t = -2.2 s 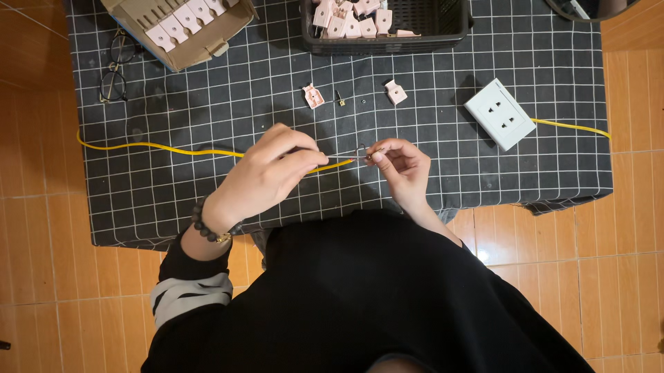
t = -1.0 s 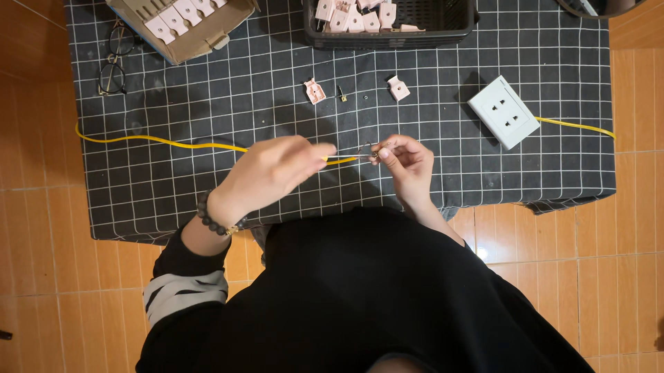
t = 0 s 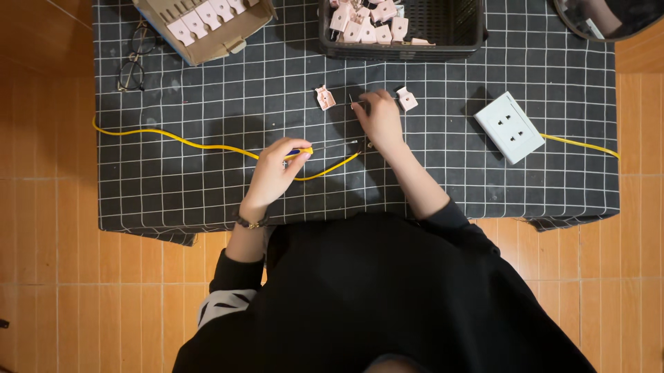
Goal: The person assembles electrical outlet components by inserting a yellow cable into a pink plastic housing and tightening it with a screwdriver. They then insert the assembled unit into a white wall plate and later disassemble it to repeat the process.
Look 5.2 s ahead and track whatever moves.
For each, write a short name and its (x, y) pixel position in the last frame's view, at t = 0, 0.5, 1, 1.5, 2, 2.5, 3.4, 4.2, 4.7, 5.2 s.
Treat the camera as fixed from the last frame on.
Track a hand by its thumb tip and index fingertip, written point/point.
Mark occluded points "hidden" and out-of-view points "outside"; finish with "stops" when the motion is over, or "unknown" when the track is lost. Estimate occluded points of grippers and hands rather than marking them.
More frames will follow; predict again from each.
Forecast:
yellow and blue screwdriver: (309, 150) (310, 151) (307, 154) (330, 154) (336, 152) (342, 154) (335, 155) (331, 147) (320, 124) (321, 125)
metal plug prong: (352, 102) (353, 108) (354, 115) (393, 144) (395, 149) (400, 153) (396, 153) (395, 154) (402, 147) (401, 147)
left hand: (308, 154)/(311, 144) (307, 153)/(311, 145) (305, 157)/(307, 146) (323, 156)/(330, 147) (324, 159)/(332, 149) (326, 160)/(336, 152) (321, 158)/(330, 150) (320, 137)/(325, 154) (315, 129)/(314, 121) (354, 161)/(360, 149)
right hand: (347, 99)/(357, 94) (357, 111)/(356, 101) (353, 117)/(355, 114) (398, 140)/(390, 135) (392, 148)/(391, 143) (395, 152)/(394, 149) (394, 152)/(393, 148) (392, 151)/(390, 148) (401, 146)/(401, 143) (403, 147)/(403, 146)

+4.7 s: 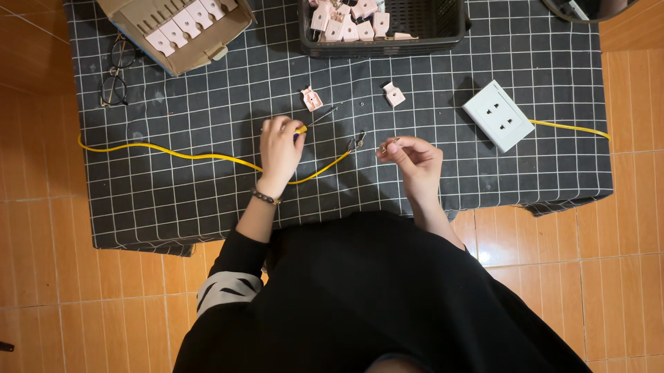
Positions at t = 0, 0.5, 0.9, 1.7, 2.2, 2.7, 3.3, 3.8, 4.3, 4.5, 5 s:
yellow and blue screwdriver: (305, 127) (306, 129) (306, 129) (306, 129) (306, 129) (306, 129) (306, 129) (304, 128) (302, 126) (308, 151) (304, 163)
metal plug prong: (361, 140) (360, 141) (366, 144) (369, 180) (369, 184) (369, 183) (374, 187) (374, 179) stops
metal plug prong: (386, 147) (386, 147) (400, 140) (365, 163) (366, 164) (363, 165) (363, 165) (360, 160) (366, 154) stops
left hand: (303, 132)/(301, 124) (344, 161)/(349, 149) (343, 161)/(356, 150) (347, 175)/(359, 174) (348, 176)/(360, 177) (348, 177)/(360, 178) (351, 183)/(361, 183) (297, 147)/(304, 132) (289, 127)/(296, 124) (304, 154)/(305, 143) (300, 166)/(304, 156)
right hand: (389, 144)/(388, 141) (391, 144)/(392, 143) (404, 139)/(403, 139) (364, 161)/(365, 158) (364, 163)/(366, 161) (362, 166)/(364, 164) (366, 157)/(367, 158) (361, 154)/(361, 152) (369, 148)/(368, 145) stops

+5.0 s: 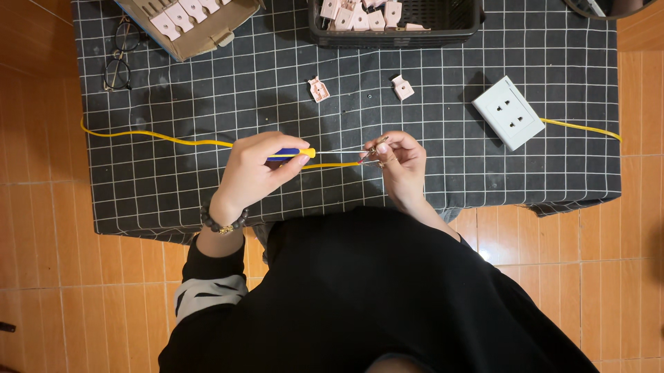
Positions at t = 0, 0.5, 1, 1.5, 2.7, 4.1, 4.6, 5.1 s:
yellow and blue screwdriver: (310, 152) (312, 157) (316, 157) (317, 157) (271, 89) stops
yellow cable: (213, 142) (213, 142) (212, 144) (214, 145) (212, 148) (220, 149) stops
pink plug housing half: (403, 88) (403, 88) (403, 88) (403, 88) (403, 88) (366, 139) (359, 141) (371, 127)
metal plug prong: (381, 166) (381, 169) (379, 169) (380, 169) (373, 171) (327, 92) (352, 92) (377, 114)
metal plug prong: (377, 148) (377, 150) (374, 151) (375, 151) (368, 150) (314, 89) (339, 90) (364, 108)
left hand: (305, 156)/(309, 146) (303, 156)/(305, 155) (312, 163)/(317, 159) (309, 158)/(309, 127) (272, 89)/(272, 79) (335, 140)/(344, 138) (342, 142)/(341, 128) (337, 155)/(360, 137)
right hand: (378, 144)/(378, 141) (375, 148)/(377, 146) (372, 150)/(374, 149) (373, 149)/(375, 148) (365, 149)/(366, 148) (354, 152)/(373, 133) (353, 146)/(352, 129) (366, 134)/(362, 114)

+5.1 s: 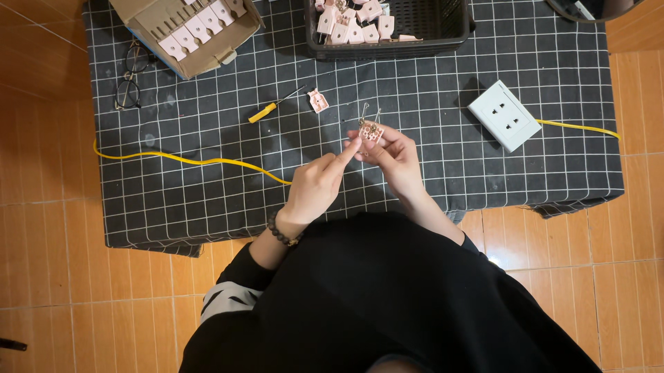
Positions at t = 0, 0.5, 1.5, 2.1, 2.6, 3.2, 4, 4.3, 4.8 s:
yellow cable: (230, 162) (231, 163) (233, 161) (225, 175) (223, 175) (229, 165) stops
pink plug housing half: (319, 100) (319, 100) (319, 100) (319, 100) (319, 100) (319, 100) (318, 99) (320, 100) (347, 122)
pink plug housing half: (370, 133) (371, 133) (368, 136) (357, 166) (355, 172) (366, 147) stops
metal plug prong: (376, 120) (376, 124) (380, 122) (364, 148) (360, 155) (374, 137) stops
metal plug prong: (363, 115) (366, 123) (367, 125) (353, 155) (348, 159) (365, 136) stops
left hand: (339, 162)/(360, 143) (336, 165)/(359, 146) (354, 169)/(363, 155) (353, 146)/(359, 148) (353, 150)/(357, 156) (362, 160)/(367, 120) (327, 102)/(318, 83) (321, 104)/(317, 82) (342, 130)/(342, 131)
right hand: (366, 140)/(362, 122) (368, 138)/(361, 119) (377, 126)/(359, 121) (363, 151)/(342, 153) (353, 167)/(338, 165) (364, 141)/(353, 140) (365, 140)/(353, 139) (363, 139)/(352, 138) (359, 144)/(352, 139)

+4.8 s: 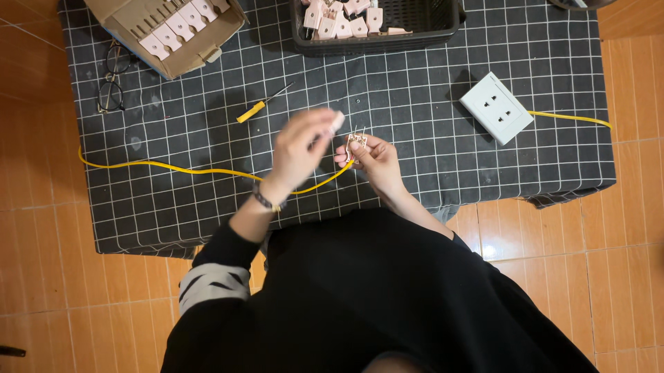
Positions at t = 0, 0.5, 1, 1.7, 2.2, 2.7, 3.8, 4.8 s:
pink plug housing half: (336, 122) (356, 144) (354, 144) (357, 157) (359, 149) (358, 147) (349, 146) (317, 131)
pink plug housing half: (356, 145) (358, 149) (355, 148) (357, 159) (359, 151) (358, 149) (350, 148) (318, 133)
small metal screw: hidden (334, 116) (334, 116) hidden hidden hidden (346, 152) hidden
left hand: (333, 130)/(333, 131) (354, 159)/(358, 159) (352, 164)/(356, 161) (344, 108)/(344, 99) (330, 115)/(325, 119) (323, 110)/(321, 115) (345, 156)/(343, 148) (323, 135)/(317, 121)
right hand: (351, 143)/(343, 137) (349, 149)/(346, 134) (356, 160)/(347, 135) (347, 163)/(345, 152) (349, 155)/(349, 151) (349, 153)/(349, 150) (337, 159)/(340, 144) (356, 100)/(356, 92)

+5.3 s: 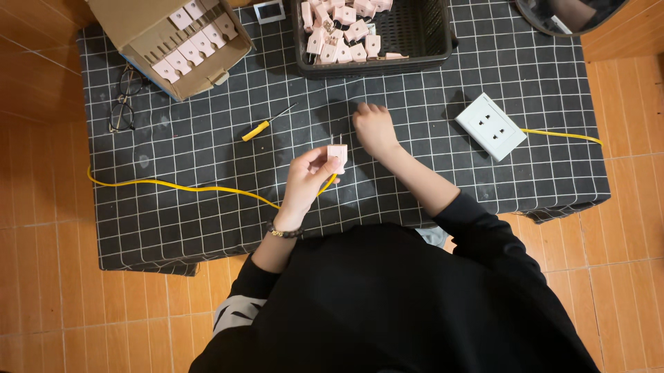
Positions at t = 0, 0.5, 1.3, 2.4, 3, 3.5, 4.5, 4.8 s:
yellow and blue screwdriver: (267, 122) (267, 122) (267, 122) (267, 122) (267, 122) (274, 128) (316, 160) (321, 160)
pink plug housing half: (336, 157) (339, 156) (341, 155) (343, 162) (346, 142) (343, 134) stops
pink plug housing half: (337, 160) (339, 158) (341, 157) (346, 164) (347, 144) (343, 136) stops
left hand: (342, 160)/(339, 148) (342, 159)/(341, 144) (346, 158)/(344, 144) (344, 163)/(347, 152) (316, 136)/(315, 127) (265, 118)/(268, 117) (316, 168)/(315, 160) (325, 164)/(317, 159)
right hand: (352, 116)/(354, 118) (339, 157)/(336, 157) (339, 161)/(341, 155) (346, 162)/(345, 165) (342, 136)/(338, 138) (332, 134)/(335, 128) (334, 139)/(339, 134) (333, 140)/(341, 137)

